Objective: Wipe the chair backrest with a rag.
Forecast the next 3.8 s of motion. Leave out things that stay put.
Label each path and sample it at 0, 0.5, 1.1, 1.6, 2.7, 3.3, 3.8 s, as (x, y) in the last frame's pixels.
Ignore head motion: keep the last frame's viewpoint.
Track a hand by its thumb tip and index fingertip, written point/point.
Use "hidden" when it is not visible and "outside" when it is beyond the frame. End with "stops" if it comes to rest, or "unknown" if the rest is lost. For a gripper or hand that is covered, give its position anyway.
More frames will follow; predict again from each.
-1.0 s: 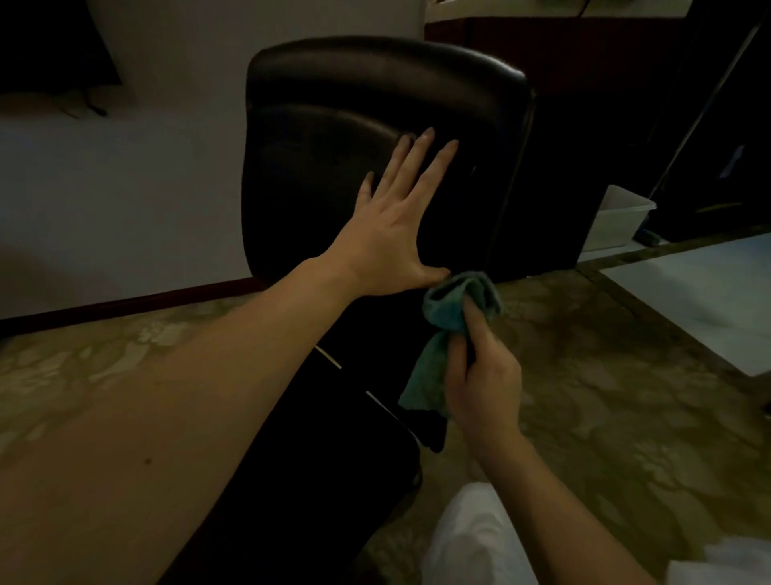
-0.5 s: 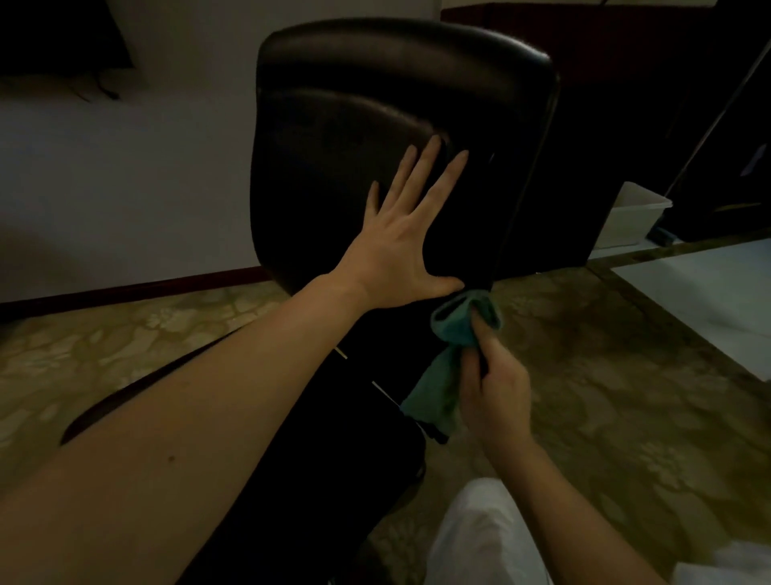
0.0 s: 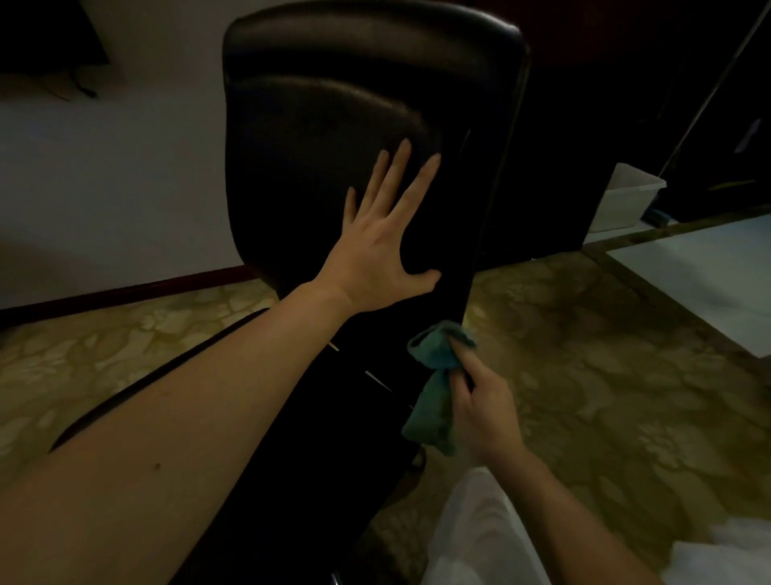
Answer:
teal cleaning rag: (437, 376) (430, 374) (421, 365) (423, 351) (429, 354) (426, 348) (425, 378)
left hand: (444, 270)/(430, 156) (438, 260)/(423, 166) (430, 270)/(410, 184) (426, 276)/(412, 191) (437, 285)/(473, 244) (402, 297)/(469, 238) (399, 290)/(465, 240)
right hand: (450, 367)/(444, 334) (443, 367)/(434, 339) (435, 362)/(425, 335) (439, 343)/(431, 312) (445, 358)/(436, 328) (444, 348)/(436, 316) (441, 373)/(430, 347)

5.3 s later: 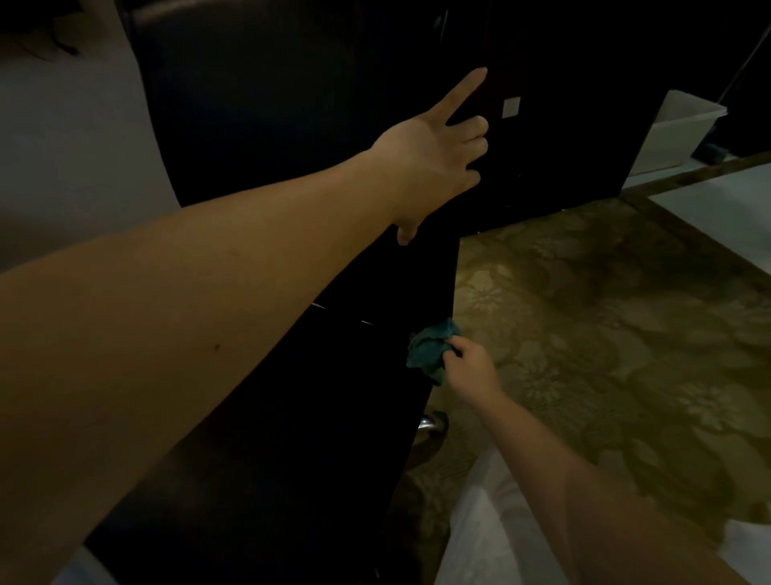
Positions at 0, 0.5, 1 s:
teal cleaning rag: (431, 350) (379, 359) (272, 372)
right hand: (449, 351)/(433, 343) (395, 351)/(393, 337) (275, 355)/(274, 331)

